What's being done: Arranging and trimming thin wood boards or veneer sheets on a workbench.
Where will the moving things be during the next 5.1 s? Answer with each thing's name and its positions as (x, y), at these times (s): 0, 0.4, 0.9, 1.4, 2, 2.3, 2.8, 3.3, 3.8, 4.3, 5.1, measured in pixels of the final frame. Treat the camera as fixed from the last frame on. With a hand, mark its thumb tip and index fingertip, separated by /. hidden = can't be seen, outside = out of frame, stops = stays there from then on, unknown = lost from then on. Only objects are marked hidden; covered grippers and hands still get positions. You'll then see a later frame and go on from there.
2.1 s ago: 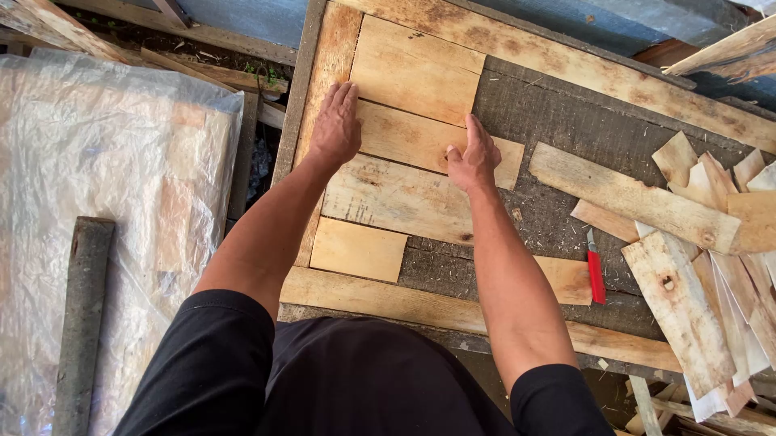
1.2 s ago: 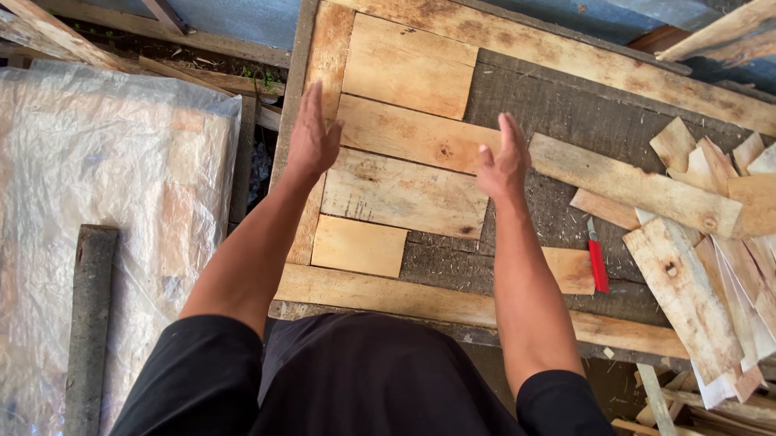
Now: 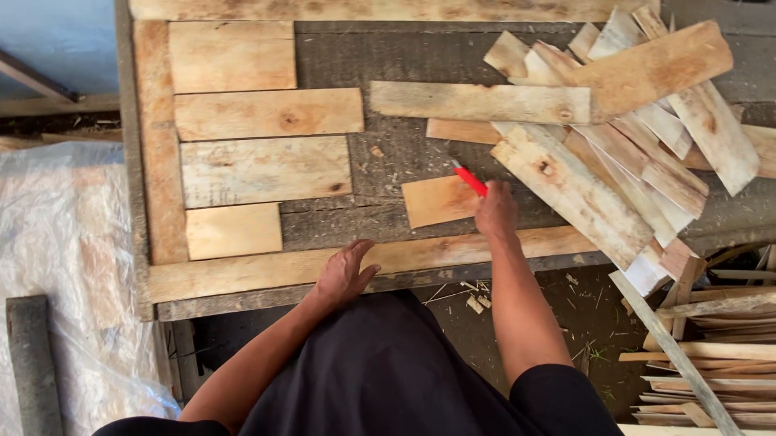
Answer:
red utility knife: (470, 180) (462, 184) (504, 186) stops
long narrow pale veneer strip: (480, 102) (480, 102) (480, 102) (485, 98) (598, 141) (609, 167) stops
wide orange veneer sheet: (650, 70) (650, 70) (650, 70) (650, 70) (650, 70) (650, 70) (645, 60) (643, 54) (643, 56) (604, 53) (393, 153)
small tan rectangular veneer piece: (440, 201) (440, 198) (464, 197) stops
left hand: (377, 270)/(373, 243) (427, 221)/(404, 205) (467, 236)/(442, 211) (454, 240)/(427, 213) (452, 241)/(429, 215) (454, 240)/(428, 213) (450, 236)/(430, 212) (445, 232)/(425, 209) (438, 231)/(417, 208) (414, 183)/(396, 173) (268, 164)/(268, 154)
right hand: (480, 197)/(486, 187) (474, 196)/(482, 188) (528, 187)/(533, 182) (522, 120)/(516, 74) (636, 143)/(625, 116) (629, 132)/(650, 112) (576, 111)/(621, 94) (576, 111)/(634, 99) (594, 102)/(608, 106) (635, 152)/(635, 145) (509, 124)/(505, 122)

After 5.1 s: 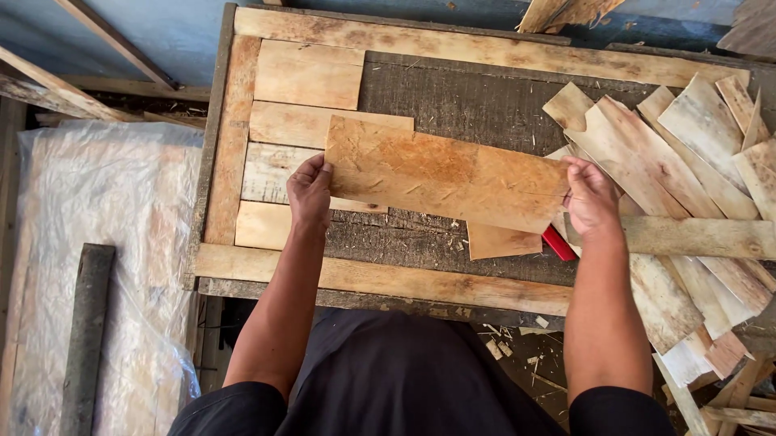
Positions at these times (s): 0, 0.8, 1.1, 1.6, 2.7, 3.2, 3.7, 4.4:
wide orange veneer sheet: (445, 173) (397, 164) (404, 165) (436, 169) (444, 111) (452, 86) stops
left hand: (328, 163)/(330, 154) (283, 170)/(280, 161) (289, 172)/(281, 154) (332, 174)/(326, 147) (344, 115)/(345, 111) (355, 98)/(361, 88) stops
right hand: (569, 167)/(565, 163) (529, 158)/(525, 148) (523, 163)/(526, 154) (552, 164)/(555, 153) (549, 130)/(555, 124) (554, 107)/(559, 104) stops

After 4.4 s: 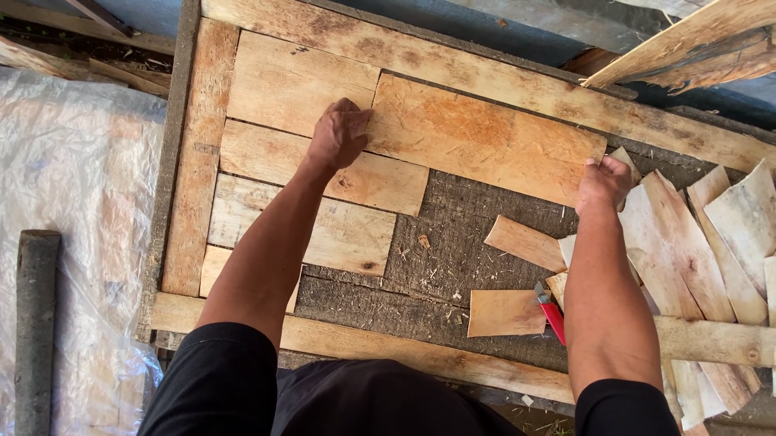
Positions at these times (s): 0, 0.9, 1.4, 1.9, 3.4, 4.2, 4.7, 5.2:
wide orange veneer sheet: (484, 139) (474, 134) (476, 135) (474, 138) (472, 134) (475, 123) stops
small notched beige veneer scrap: (623, 162) (623, 162) (633, 179) (639, 175) stops
left hand: (359, 129)/(372, 113) (370, 152)/(372, 105) (368, 149)/(372, 104) (369, 146)/(362, 101) (345, 130)/(361, 99) (333, 110)/(343, 86) (376, 198)/(373, 188) (398, 312)/(401, 302)
right hand: (591, 159)/(602, 158) (583, 189)/(595, 154) (616, 211)/(643, 176) (580, 179)/(586, 172) (575, 178)/(582, 167) (579, 212)/(593, 198) (523, 343)/(535, 328) (535, 321)/(559, 309)

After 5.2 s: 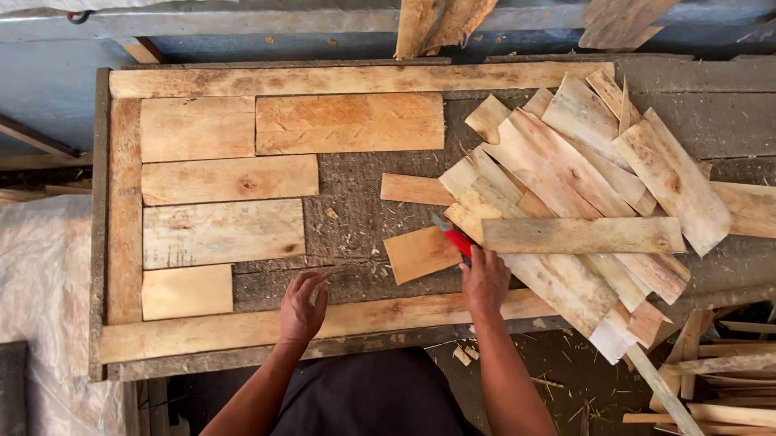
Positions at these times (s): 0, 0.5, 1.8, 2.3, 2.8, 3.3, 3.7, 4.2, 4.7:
red utility knife: (457, 240) (451, 243) (360, 268) (356, 255) (371, 244) stops
wide orange veneer sheet: (349, 124) (349, 124) (349, 124) (349, 124) (346, 132) (362, 134) (359, 133) stops
left hand: (326, 291)/(325, 279) (368, 296)/(365, 286) (236, 205)/(227, 189) (228, 176)/(224, 161) (246, 157)/(243, 132) (254, 150)/(244, 132) (253, 149)/(242, 131) (247, 144)/(241, 133) (243, 151)/(239, 127)
right hand: (462, 268)/(474, 248) (460, 262)/(469, 243) (365, 275)/(367, 267) (358, 261)/(357, 247) (431, 158)/(444, 138) (429, 150)/(442, 128) stops

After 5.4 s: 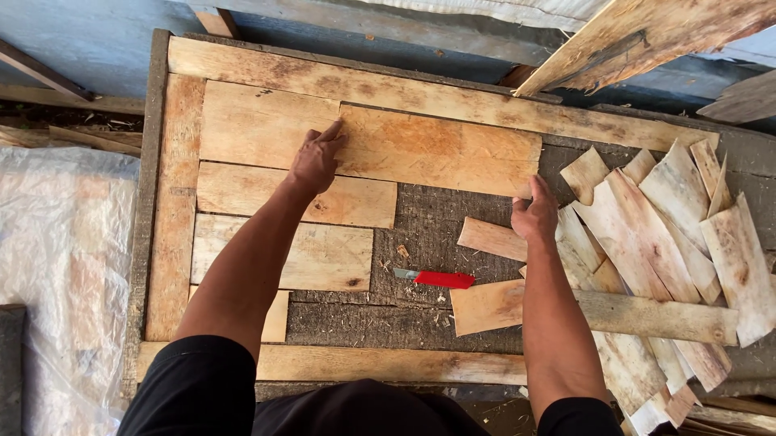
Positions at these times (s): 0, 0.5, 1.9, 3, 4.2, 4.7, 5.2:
left hand: (336, 164)/(345, 135) (331, 150)/(347, 139) (336, 167)/(349, 139) (328, 161)/(347, 135) (397, 247)/(384, 212) (444, 421)/(449, 367) (340, 341)/(320, 304)
right hand: (516, 199)/(535, 174) (511, 203)/(534, 176) (511, 204)/(538, 176) (510, 202)/(532, 175) (503, 248)/(505, 235) (399, 310)/(400, 296) (465, 332)/(486, 314)

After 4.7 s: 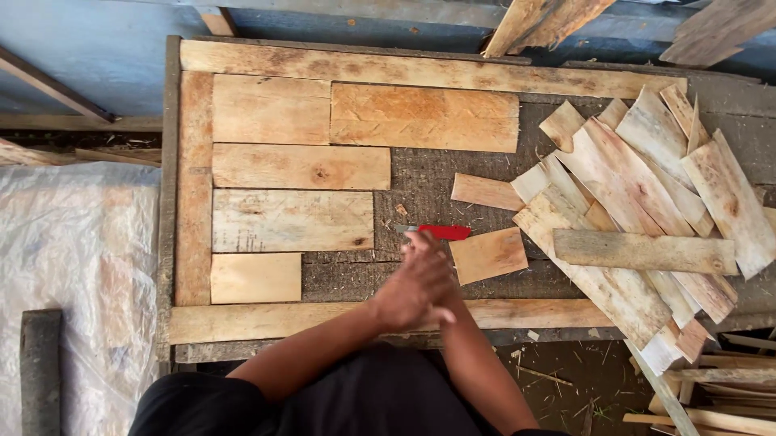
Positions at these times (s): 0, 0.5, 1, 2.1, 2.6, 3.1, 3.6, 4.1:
red utility knife: (438, 231) (438, 231) (438, 231) (438, 231) (438, 231) (428, 229) (483, 243) (525, 261)
long narrow pale veneer strip: (645, 252) (645, 252) (645, 252) (668, 248) (724, 253) stops
small tan rectangular veneer piece: (489, 254) (493, 254) (484, 258) (501, 265) stops
left hand: (454, 322)/(454, 276) (355, 284)/(334, 250) (383, 335)/(387, 298) (404, 331)/(398, 299) (407, 336)/(399, 299) (404, 332)/(396, 295) stops
right hand: (405, 248)/(405, 235) (470, 269)/(487, 248) (476, 279)/(524, 255) (559, 283)/(586, 235) (603, 246)/(628, 225) (447, 245)/(445, 222) (504, 252)/(505, 241) (555, 284)/(583, 246)

